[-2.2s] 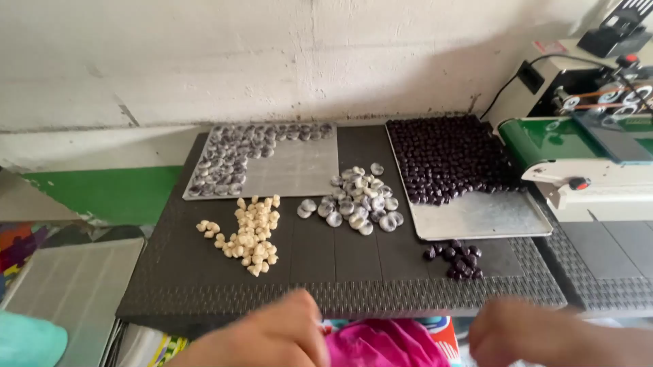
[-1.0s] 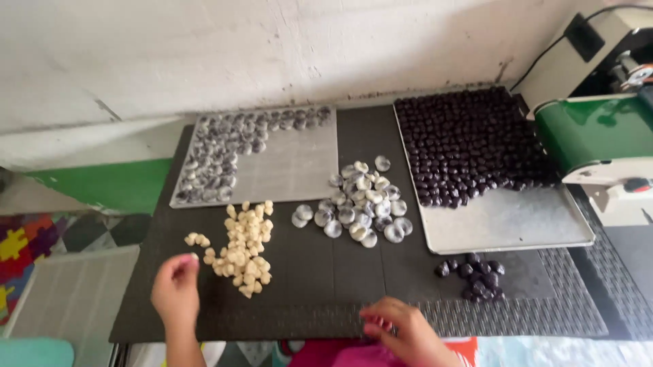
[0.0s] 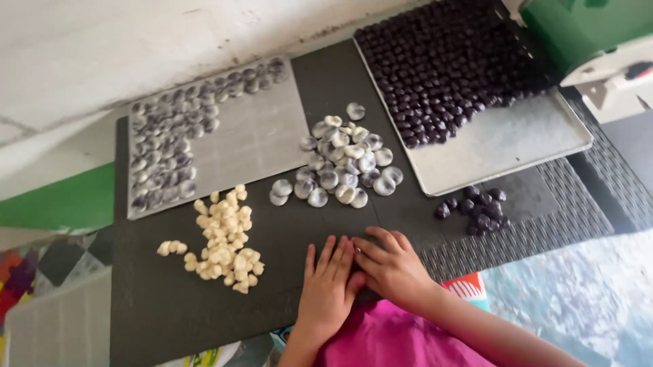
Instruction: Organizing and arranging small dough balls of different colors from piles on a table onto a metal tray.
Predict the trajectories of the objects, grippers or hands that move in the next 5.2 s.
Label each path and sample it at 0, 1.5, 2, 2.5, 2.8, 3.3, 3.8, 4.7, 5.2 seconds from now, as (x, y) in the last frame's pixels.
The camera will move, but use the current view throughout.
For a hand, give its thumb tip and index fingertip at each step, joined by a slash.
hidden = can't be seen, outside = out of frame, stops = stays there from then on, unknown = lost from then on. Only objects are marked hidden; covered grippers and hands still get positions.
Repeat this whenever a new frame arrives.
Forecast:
hand-shaped purple and white dough disc: hidden (350, 251) (352, 249) (337, 249) (338, 254) (340, 261) (341, 258) (383, 174) (386, 175)
left hand: (358, 273)/(350, 243) (347, 256)/(348, 244) (347, 260)/(339, 241) (340, 261)/(342, 251) (336, 259)/(331, 239) (318, 252)/(322, 244) (326, 257)/(329, 248) (377, 274)/(371, 267) (276, 179)/(267, 178)
right hand: (357, 266)/(354, 250) (352, 251)/(351, 247) (357, 249)/(354, 242) (350, 252)/(345, 249) (350, 254)/(337, 245) (346, 264)/(326, 234) (336, 251)/(338, 232) (385, 186)/(380, 173) (388, 176)/(392, 168)

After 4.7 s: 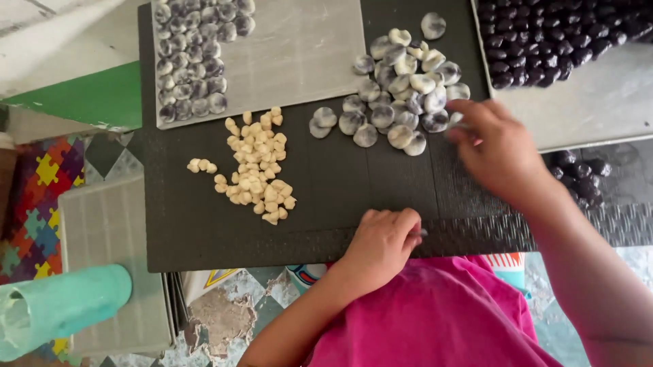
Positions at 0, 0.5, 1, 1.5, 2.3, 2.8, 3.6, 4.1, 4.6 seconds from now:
hand-shaped purple and white dough disc: (454, 120) (457, 123) (402, 81) (244, 45) (231, 42) (247, 56) stops
marbled purple dough disc: (324, 117) (321, 116) (286, 104) (223, 50) (215, 52) (226, 65) stops
marbled purple dough disc: (319, 128) (319, 128) (319, 128) (319, 128) (319, 128) (319, 128) (317, 127) (341, 131) (363, 133)
stacked marbled dough discs: hidden hidden hidden hidden hidden hidden (342, 124) (380, 123) (391, 130)
left hand: (418, 237)/(414, 229) (318, 107)/(307, 104) (291, 102)/(292, 87) (223, 50)/(217, 40) (225, 59)/(214, 38) (236, 73)/(224, 59) (308, 134)/(307, 126) (346, 127)/(343, 115) (374, 128)/(377, 114)
right hand: (452, 137)/(450, 118) (458, 124)/(465, 114) (385, 94)/(378, 74) (239, 43)/(237, 33) (240, 59)/(220, 33) (247, 64)/(245, 47) (337, 122)/(346, 113) (385, 125)/(389, 111) (389, 139)/(380, 134)

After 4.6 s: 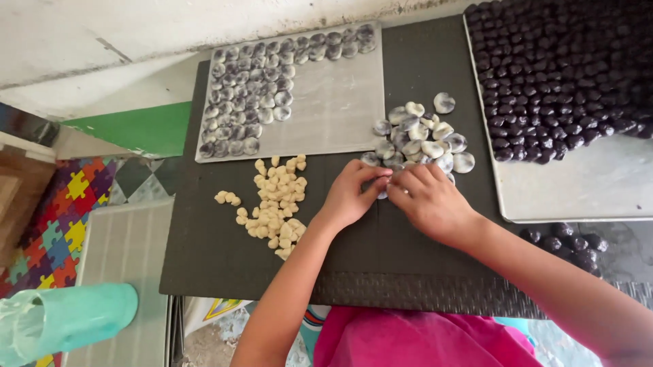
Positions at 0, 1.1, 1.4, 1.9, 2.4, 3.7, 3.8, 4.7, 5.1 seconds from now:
marbled purple dough disc: (375, 187) (278, 209) (245, 145) (264, 135) (264, 138) hidden hidden hidden hidden
stacked marbled dough discs: (400, 188) (438, 149) (348, 138) (279, 128) (269, 129) hidden hidden hidden hidden
marbled purple dough disc: (444, 103) (444, 103) (444, 103) (444, 103) (444, 103) (444, 103) (444, 103) (437, 100) (413, 116)
stacked marbled dough discs: hidden hidden hidden hidden hidden hidden hidden (415, 113) (394, 100)
left hand: (385, 184)/(388, 172) (285, 213)/(293, 200) (250, 148)/(243, 131) (265, 142)/(256, 126) (257, 150)/(254, 127) (266, 151)/(265, 134) (269, 143)/(269, 129) (412, 133)/(413, 122) (402, 106)/(398, 102)
right hand: (397, 195)/(390, 190) (426, 158)/(432, 149) (339, 150)/(339, 136) (282, 138)/(280, 123) (278, 146)/(258, 124) (275, 156)/(273, 130) (304, 128)/(298, 102) (438, 90)/(429, 94) (419, 117)/(415, 108)

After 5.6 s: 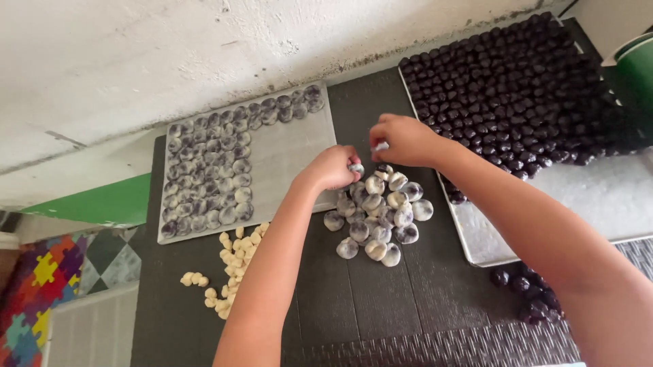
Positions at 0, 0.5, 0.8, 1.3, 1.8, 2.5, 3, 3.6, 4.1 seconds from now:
marbled purple dough disc: (382, 147) (353, 141) (273, 125) (269, 129) (264, 145) stops
stacked marbled dough discs: (355, 167) (261, 148) (258, 132) (251, 132) (252, 149) stops
stacked marbled dough discs: hidden hidden hidden hidden hidden hidden (319, 199) (338, 190) (332, 206)
stacked marbled dough discs: hidden hidden hidden hidden hidden hidden (331, 185) (356, 194) hidden
left hand: (359, 175)/(356, 163) (269, 143)/(264, 136) (261, 132)/(255, 125) (260, 137)/(252, 127) (255, 149)/(253, 143) (251, 161)/(246, 141) (312, 194)/(317, 187) (342, 192)/(336, 181) (352, 209)/(340, 199)
right hand: (376, 152)/(378, 142) (346, 143)/(347, 130) (266, 129)/(271, 118) (264, 131)/(267, 122) (261, 150)/(250, 132) (254, 164)/(251, 132) (340, 169)/(341, 168) (360, 209)/(366, 196) (352, 207)/(362, 197)

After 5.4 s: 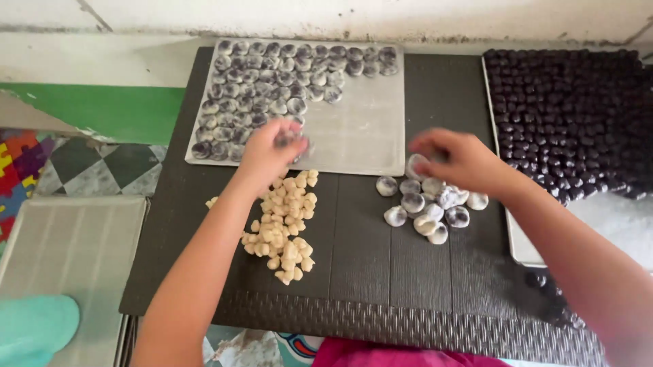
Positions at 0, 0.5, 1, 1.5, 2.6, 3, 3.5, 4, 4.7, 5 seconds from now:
stacked marbled dough discs: (291, 142) (313, 108) (304, 109) (304, 121) (311, 124) stops
stacked marbled dough discs: (420, 163) (329, 109) (325, 111) (321, 120) (330, 125) stops
stacked marbled dough discs: (387, 186) (387, 186) (387, 186) (387, 186) (381, 186) (384, 181) (384, 209) (363, 243) (357, 246) (332, 215)
stacked marbled dough discs: hidden hidden hidden hidden (406, 201) (425, 203) (423, 225) (432, 225) (392, 245) (403, 260)
left hand: (309, 143)/(303, 132) (317, 110)/(311, 99) (305, 117)/(309, 100) (310, 122)/(304, 116) (386, 188)/(368, 185) (398, 186)/(391, 173) (414, 228)/(396, 214) (376, 253)/(376, 245) (363, 259)/(366, 240) (341, 223)/(343, 210)
right hand: (416, 171)/(418, 154) (329, 111)/(334, 100) (327, 122)/(320, 105) (322, 125)/(319, 111) (406, 196)/(417, 186) (429, 210)/(427, 198) (430, 228)/(431, 211) (421, 235)/(426, 224) (389, 254)/(384, 236) (397, 264)/(397, 250)

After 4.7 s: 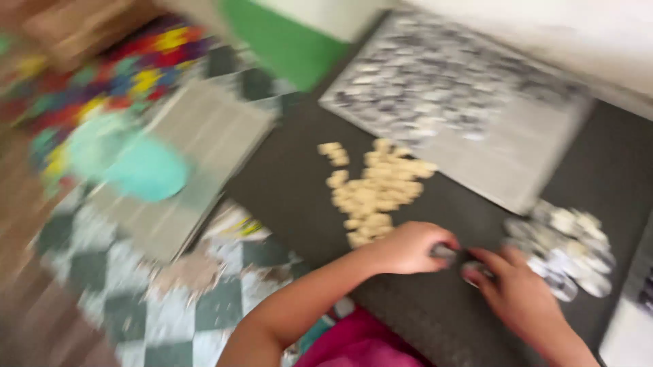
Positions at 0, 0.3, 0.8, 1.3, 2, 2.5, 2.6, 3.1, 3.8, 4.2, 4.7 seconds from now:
stacked marbled dough discs: (443, 252) (442, 209) (443, 133) (434, 127) (430, 147) (433, 149) stops
stacked marbled dough discs: (475, 271) (489, 289) (465, 146) (481, 146) (452, 156) (453, 159) stops
marbled purple dough disc: hidden hidden hidden hidden hidden hidden hidden (550, 218) (556, 226) (565, 229) (566, 260)
pale marbled dough disc: hidden hidden hidden hidden hidden hidden hidden (570, 231) outside (568, 362) (621, 300)
left hand: (446, 266)/(457, 251) (448, 221)/(456, 211) (447, 137)/(452, 127) (447, 130)/(458, 115) (438, 152)/(434, 143) (443, 158)/(455, 136) (442, 154)/(454, 137) (550, 221)/(548, 217) (550, 230)/(564, 226) (556, 232)/(571, 227) (590, 277)/(573, 259)
right hand: (472, 277)/(473, 259) (483, 289)/(489, 277) (464, 148)/(468, 133) (470, 149)/(469, 125) (446, 163)/(455, 153) (438, 174)/(460, 134) (446, 169)/(462, 134) (565, 238)/(576, 222) outside outside/(574, 356) (631, 293)/(627, 280)

